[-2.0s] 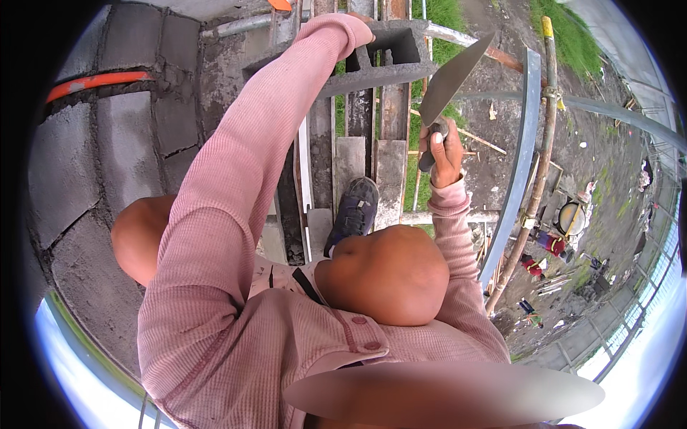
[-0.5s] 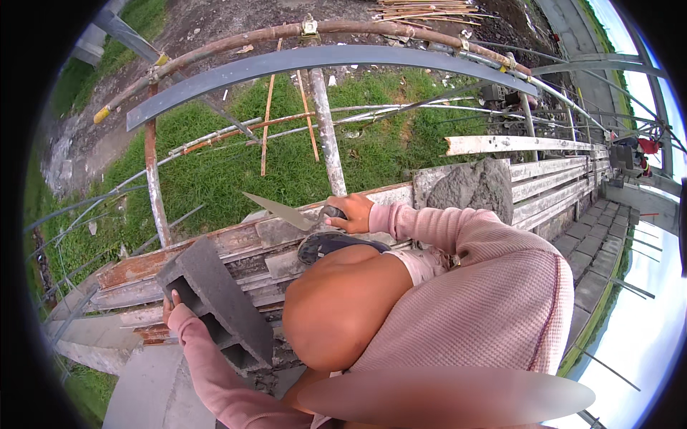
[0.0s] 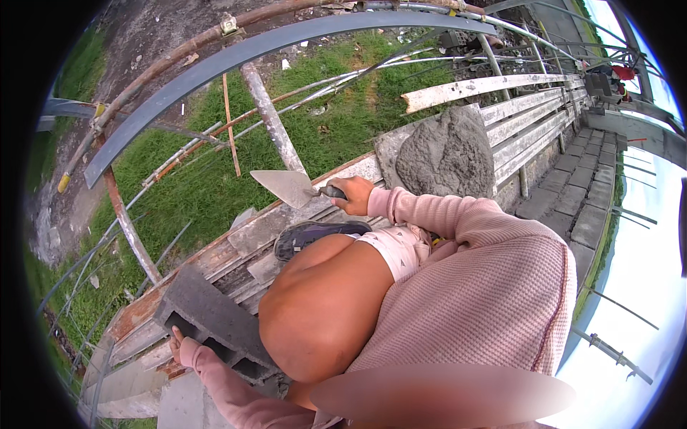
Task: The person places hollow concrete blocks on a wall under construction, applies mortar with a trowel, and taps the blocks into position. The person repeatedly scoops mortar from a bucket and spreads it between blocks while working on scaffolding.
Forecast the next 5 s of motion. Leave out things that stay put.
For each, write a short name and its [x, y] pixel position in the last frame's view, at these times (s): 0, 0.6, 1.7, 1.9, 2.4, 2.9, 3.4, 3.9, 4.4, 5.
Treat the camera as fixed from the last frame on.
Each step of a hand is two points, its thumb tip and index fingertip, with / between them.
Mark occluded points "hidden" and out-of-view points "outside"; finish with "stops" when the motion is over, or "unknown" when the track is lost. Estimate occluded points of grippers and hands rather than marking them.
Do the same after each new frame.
steel trowel with dark handle: [298, 190] [267, 230] hidden hidden [431, 178] [518, 277] [517, 251] [589, 267] [601, 188] [609, 170]
left hand: [173, 327]/[175, 333] [180, 330]/[179, 332] [175, 331]/[176, 336] [178, 321]/[178, 324] [231, 351]/[237, 346] [245, 391]/[259, 377] [203, 299]/[219, 292] [438, 77]/[409, 72] [532, 58]/[530, 65] [584, 90]/[581, 92]
right hand: [337, 203]/[332, 188] [316, 221]/[293, 212] [272, 270]/[264, 263] [284, 248]/[278, 236] [453, 209]/[454, 197] [514, 306]/[514, 303] [509, 285]/[502, 288] [585, 288]/[578, 291] [601, 206]/[597, 208] [596, 193]/[594, 195]

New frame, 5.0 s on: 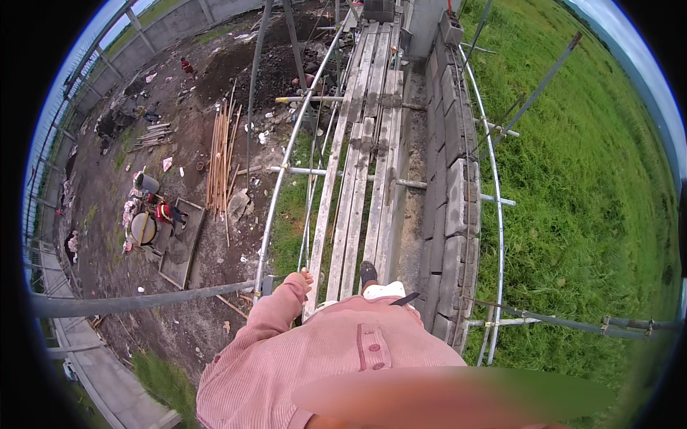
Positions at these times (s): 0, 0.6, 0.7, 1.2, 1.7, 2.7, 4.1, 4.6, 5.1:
steel trowel with dark handle: [426, 249] [443, 158] [442, 141] [434, 75] [426, 33] [394, 16] [345, 7] [366, 0] [369, 4]
left hand: [311, 275]/[314, 281] [322, 210]/[320, 212] [321, 183]/[319, 185] [329, 117]/[323, 121] [347, 92]/[340, 95] [343, 40]/[345, 44] [350, 8]/[354, 8] [372, 1]/[376, 1] [375, 4]/[380, 3]
right hand: [412, 332]/[413, 332] [438, 178]/[441, 183] [430, 180]/[433, 187] [427, 120]/[429, 127] [427, 49]/[428, 49] [401, 19]/[406, 23] outside/[390, 2] outside outside

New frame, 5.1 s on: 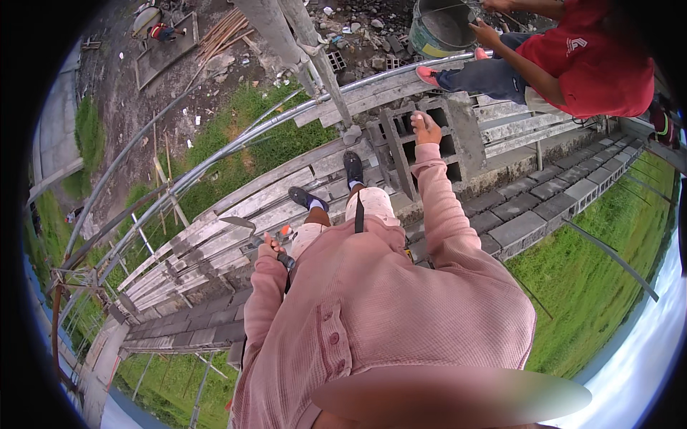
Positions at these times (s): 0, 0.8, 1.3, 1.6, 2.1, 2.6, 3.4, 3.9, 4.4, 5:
steel trowel with dark handle: [245, 227] [259, 261] [279, 265] [277, 267] [286, 286] [277, 273] [256, 239] [247, 230] [250, 246] [263, 291]
green mortar bucket: [443, 24] [436, 30] [402, 66] [365, 117] [322, 166] [334, 169] [438, 126] [466, 140] stops
left hand: [261, 230]/[269, 240] [282, 254]/[290, 262] [298, 259]/[303, 256] [297, 259]/[304, 260] [302, 282]/[310, 290] [289, 270]/[294, 278] [274, 243]/[278, 253] [265, 243]/[270, 252] [271, 259]/[275, 268] [284, 299]/[290, 306]
right hand: [417, 116]/[416, 113] [481, 3]/[466, 2] [453, 4]/[460, 26] [414, 54]/[432, 75] [343, 177]/[353, 176] [349, 183]/[358, 187] [497, 135]/[506, 146] [513, 155]/[508, 152] [398, 172]/[408, 162] [399, 163]/[406, 161]

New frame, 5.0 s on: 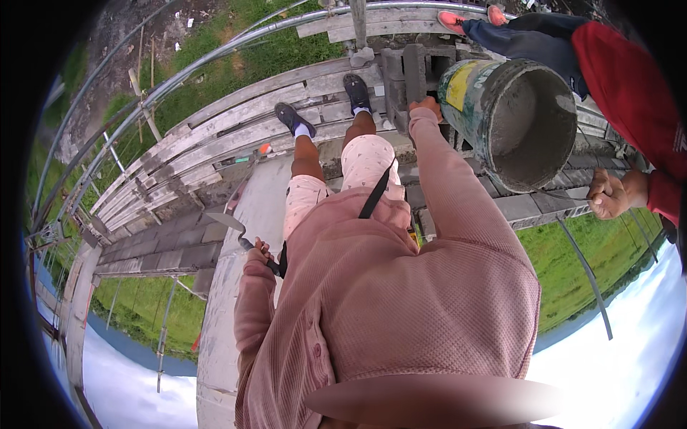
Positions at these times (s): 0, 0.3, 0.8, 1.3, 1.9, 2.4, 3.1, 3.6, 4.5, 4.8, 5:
steel trowel with dark handle: [232, 225] [227, 211] [219, 207] [209, 222] [194, 238] [163, 244] [140, 256] [121, 259] [108, 263] [106, 258] [105, 255]
gray hollow concrete block: [425, 91] [404, 93] [390, 73] [280, 55] [146, 122] [111, 172] [99, 194] [89, 212] [82, 227] stops
left hand: [255, 235]/[260, 243] [253, 222]/[258, 229] [247, 205]/[252, 209] [219, 214]/[223, 214] [200, 229]/[200, 230] [166, 238]/[165, 239] [139, 251]/[138, 252] [121, 256]/[121, 257] [109, 261]/[110, 263] [106, 256]/[107, 257] [104, 253]/[104, 254]
right hand: [414, 106]/[422, 105] [403, 113]/[414, 108] [387, 106]/[403, 92] [270, 101]/[273, 74] [150, 144]/[144, 129] [107, 187]/[102, 177] [98, 206]/[94, 198] [89, 224]/[85, 218] [82, 234]/[80, 229] stops

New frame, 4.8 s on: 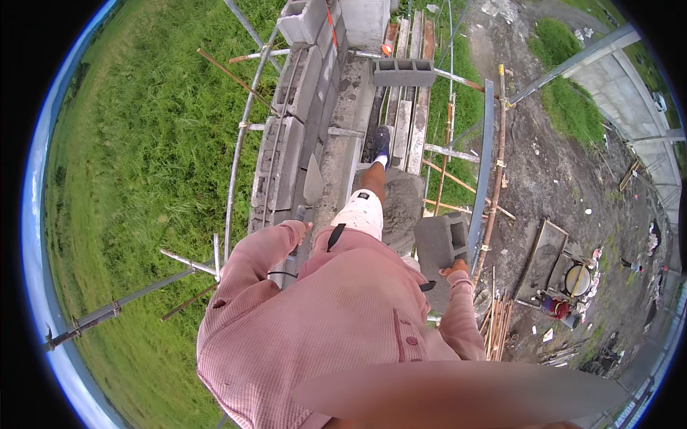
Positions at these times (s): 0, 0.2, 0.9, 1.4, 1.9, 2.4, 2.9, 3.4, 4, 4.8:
steel trowel with dark handle: [311, 188] [319, 177] [322, 145] [340, 140] [358, 110] [377, 99] [445, 100] [449, 100] [456, 89] [386, 104]
gray hollow concrete block: [442, 252] [448, 222] [412, 106] [394, 109] [393, 105] [402, 100] [396, 106] [397, 109] [402, 112] [408, 117]
left hand: [315, 220]/[310, 228] [328, 184]/[325, 191] [336, 169]/[335, 175] [357, 148]/[359, 156] [371, 118]/[376, 126] [380, 111]/[380, 121] [368, 106]/[358, 115] [366, 102]/[356, 108] [370, 111]/[355, 114] [378, 126]/[372, 132]
right hand: [440, 272]/[455, 264] [448, 236]/[463, 227] [416, 115]/[417, 112] [401, 110]/[397, 108] [393, 102]/[397, 92] [394, 118]/[396, 115] [429, 115]/[434, 117] [431, 117]/[436, 118] [442, 110]/[445, 112] [402, 114]/[404, 116]

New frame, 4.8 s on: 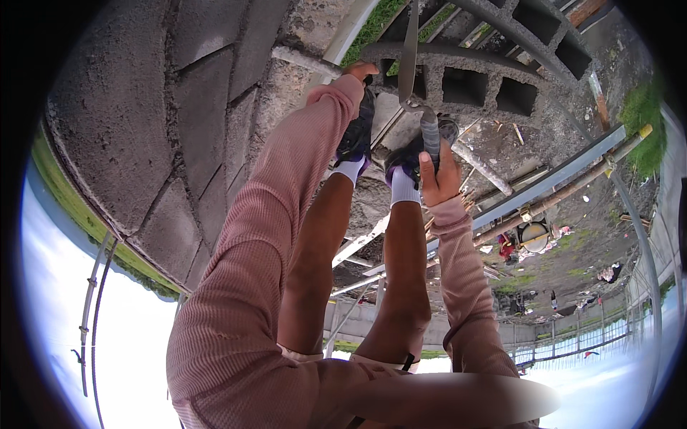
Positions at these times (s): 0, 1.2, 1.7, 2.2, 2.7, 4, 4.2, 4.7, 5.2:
steel trowel with dark handle: [411, 75] [430, 53] [408, 113] [417, 119] [413, 125] [430, 51] [409, 77] [410, 87] [414, 86]
gray hollow concrete block: [456, 82] [466, 79] [460, 81] [460, 82] [453, 81] [446, 119] [452, 117] [452, 119] [466, 119]
left hand: [383, 69]/[371, 62] [401, 73]/[381, 69] [394, 80]/[382, 70] [387, 78]/[372, 65] [365, 52]/[366, 59] [392, 117]/[388, 124] [394, 118]/[390, 123] [388, 117]/[395, 124] [379, 116]/[387, 120]
right hand: [427, 148]/[433, 139] [440, 120]/[455, 115] [431, 164]/[445, 156] [431, 159]/[445, 149] [427, 169]/[439, 158] [446, 125]/[460, 104] [441, 133]/[455, 115] [441, 143]/[455, 124] [439, 157]/[454, 138]

